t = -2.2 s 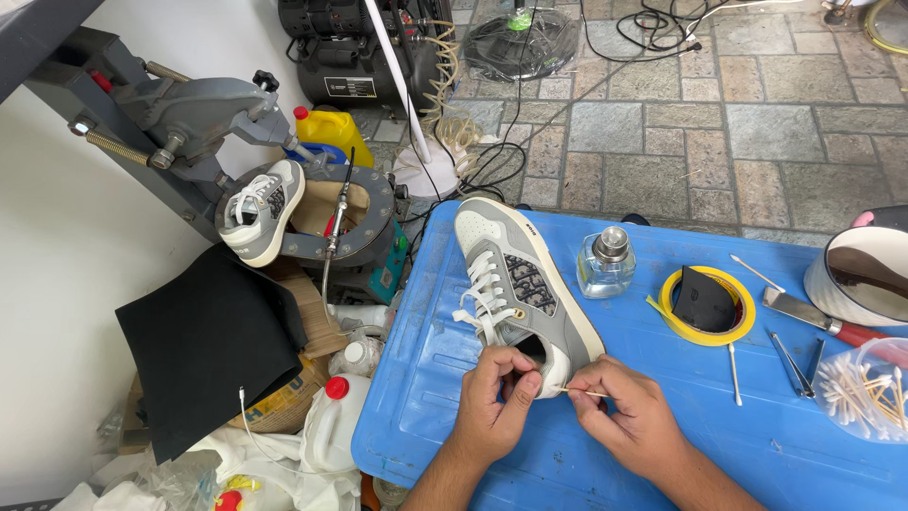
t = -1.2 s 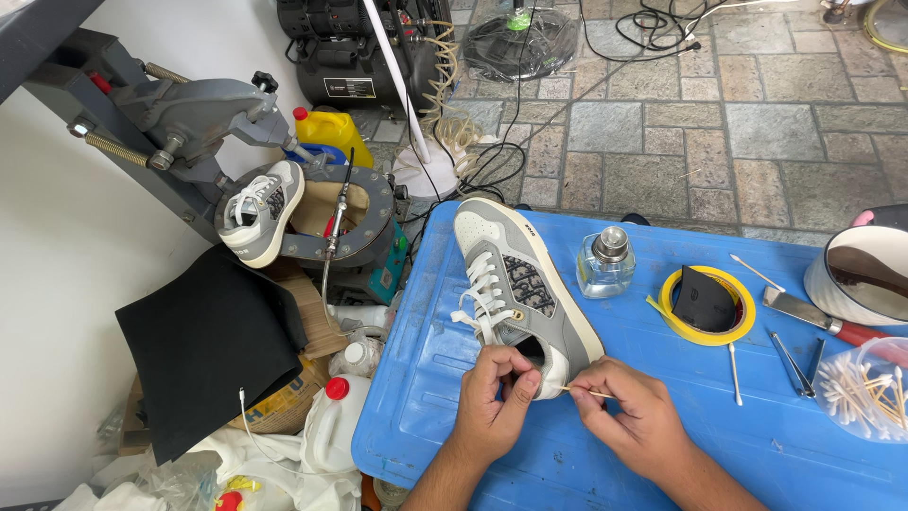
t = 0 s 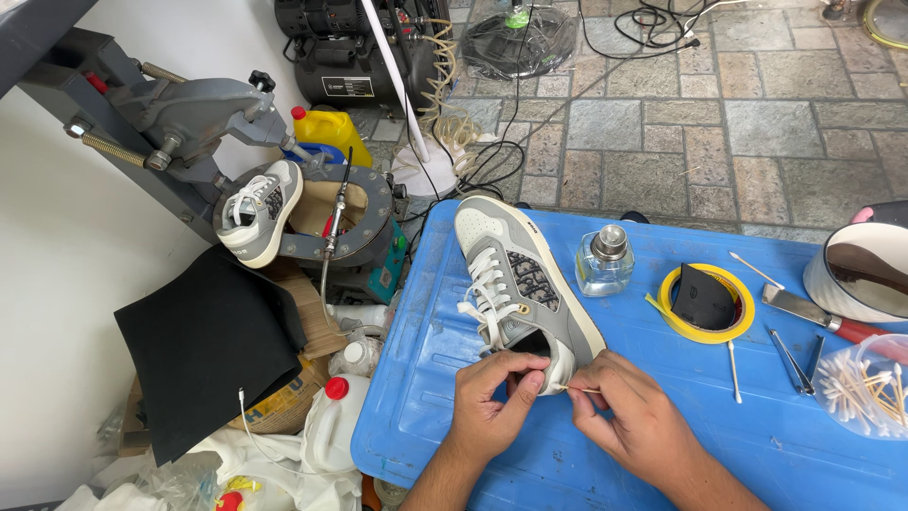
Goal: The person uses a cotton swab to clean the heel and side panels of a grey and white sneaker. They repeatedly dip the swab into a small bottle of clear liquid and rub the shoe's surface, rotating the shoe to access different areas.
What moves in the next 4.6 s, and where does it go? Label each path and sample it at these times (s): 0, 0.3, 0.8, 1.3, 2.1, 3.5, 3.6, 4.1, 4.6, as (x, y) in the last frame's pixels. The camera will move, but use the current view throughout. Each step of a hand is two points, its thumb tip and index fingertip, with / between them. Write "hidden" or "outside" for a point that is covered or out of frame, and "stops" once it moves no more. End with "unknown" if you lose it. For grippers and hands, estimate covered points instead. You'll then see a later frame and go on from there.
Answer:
wooden cotton swab: (582, 389) (582, 388) (580, 392) (585, 386) (582, 391) (589, 366) stops
right hand: (570, 400)/(577, 388) (570, 399)/(577, 387) (568, 401)/(578, 392) (569, 395)/(576, 386) (572, 396)/(580, 390) (581, 375)/(583, 365) stops

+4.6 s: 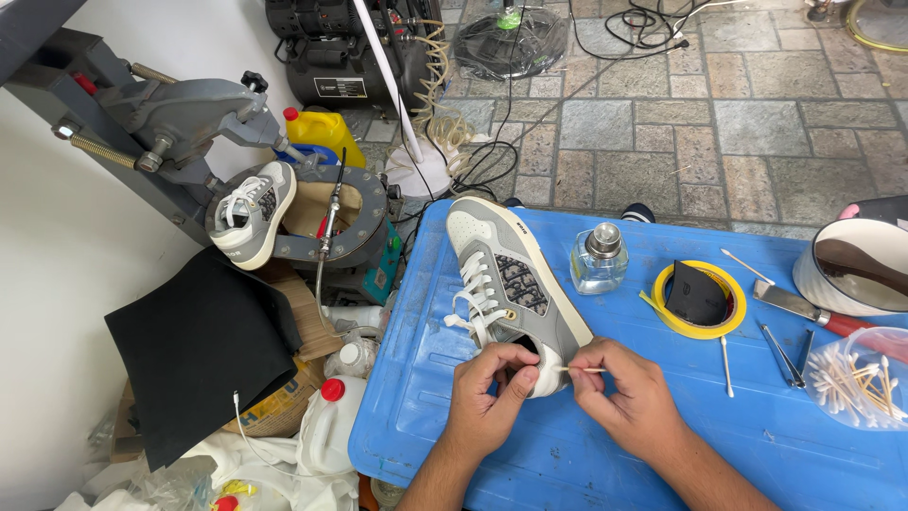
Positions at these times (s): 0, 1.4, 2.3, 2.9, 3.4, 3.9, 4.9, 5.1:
wooden cotton swab: (582, 369) (623, 239) (617, 364) (602, 375) (592, 373) (585, 383) (576, 393) (587, 397)
left hand: (535, 372)/(531, 361) (539, 380)/(530, 371) (553, 367)/(544, 360) (551, 361)/(542, 344) (546, 358)/(536, 348) (547, 360)/(547, 346) (546, 356)/(545, 353) (552, 356)/(550, 355)
right hand: (574, 376)/(577, 369) (614, 245)/(624, 235) (614, 365)/(603, 362) (600, 381)/(591, 372) (587, 382)/(583, 366) (578, 391)/(577, 377) (568, 401)/(570, 386) (586, 405)/(589, 391)

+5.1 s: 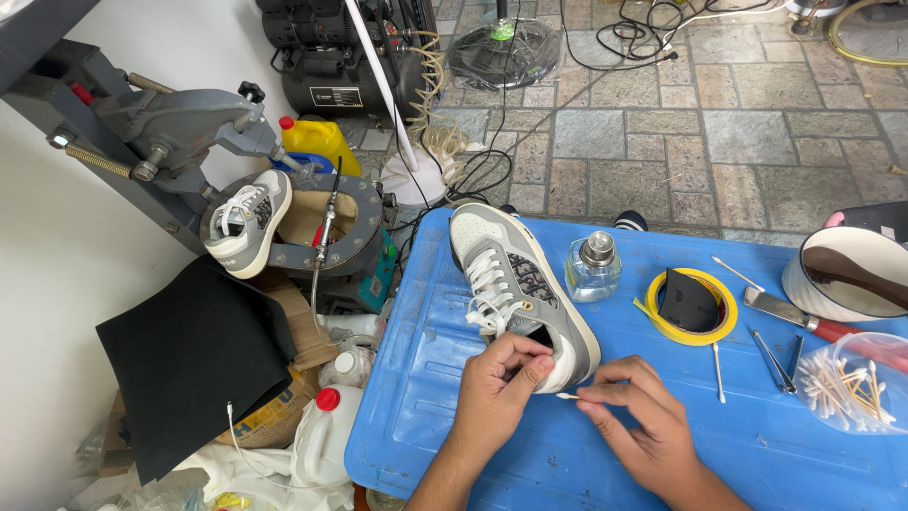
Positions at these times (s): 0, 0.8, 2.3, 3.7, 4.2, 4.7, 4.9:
wooden cotton swab: (583, 399) (608, 396) (598, 394) stops
left hand: (549, 359)/(546, 358) (581, 376)/(580, 356) (584, 406)/(563, 366) stops
right hand: (582, 407)/(585, 393) (604, 405)/(608, 394) (593, 400)/(599, 390) (601, 395)/(602, 388) (594, 400)/(597, 390) stops

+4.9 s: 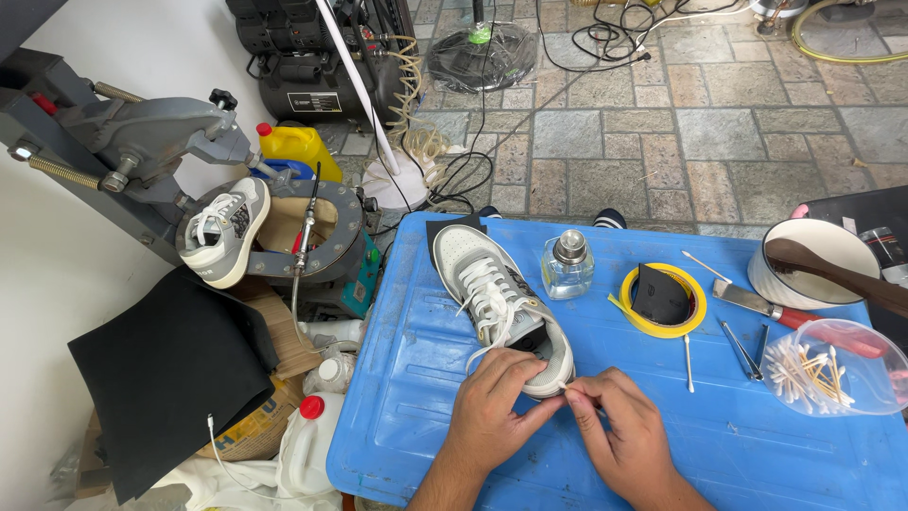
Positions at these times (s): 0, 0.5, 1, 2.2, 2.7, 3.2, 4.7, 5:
grey and white sneaker: (501, 302) (502, 303) (503, 302) (492, 314) (489, 322) (491, 333) (477, 353) (472, 352)
wooden cotton swab: (575, 392) (571, 398) (572, 397) (631, 373) (613, 378) (613, 361) (613, 272) (602, 250)
left hand: (562, 404)/(542, 365) (561, 404)/(543, 364) (560, 404)/(542, 364) (595, 396)/(566, 353) (575, 421)/(555, 383) (523, 347)/(546, 319) (538, 405)/(504, 361) (536, 393)/(494, 360)
right hand: (571, 396)/(574, 389) (568, 401)/(570, 392) (569, 402)/(572, 392) (640, 379)/(623, 373) (618, 380)/(603, 377) (620, 361)/(607, 365) (615, 281)/(616, 268) (601, 261)/(601, 243)

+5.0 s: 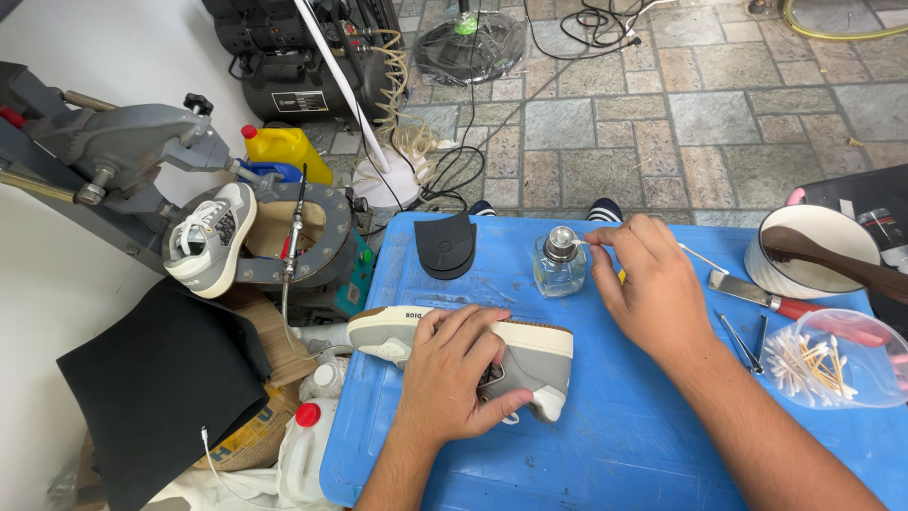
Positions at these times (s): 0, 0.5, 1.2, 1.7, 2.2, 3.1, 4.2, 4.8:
wooden cotton swab: (594, 246) (585, 237) (593, 379) (562, 404) (548, 415) (552, 409) (550, 415) (548, 419)
left hand: (532, 396)/(488, 363) (519, 371)/(488, 362) (526, 414)/(528, 309) (516, 356)/(518, 342) (523, 341)/(518, 338) (529, 332)/(515, 329) stops
right hand: (594, 257)/(593, 238) (581, 245)/(581, 231) (591, 395)/(585, 385) (563, 418)/(556, 404) (545, 425)/(538, 411) (548, 421)/(542, 408) (549, 426)/(543, 415) (546, 428)/(544, 416)

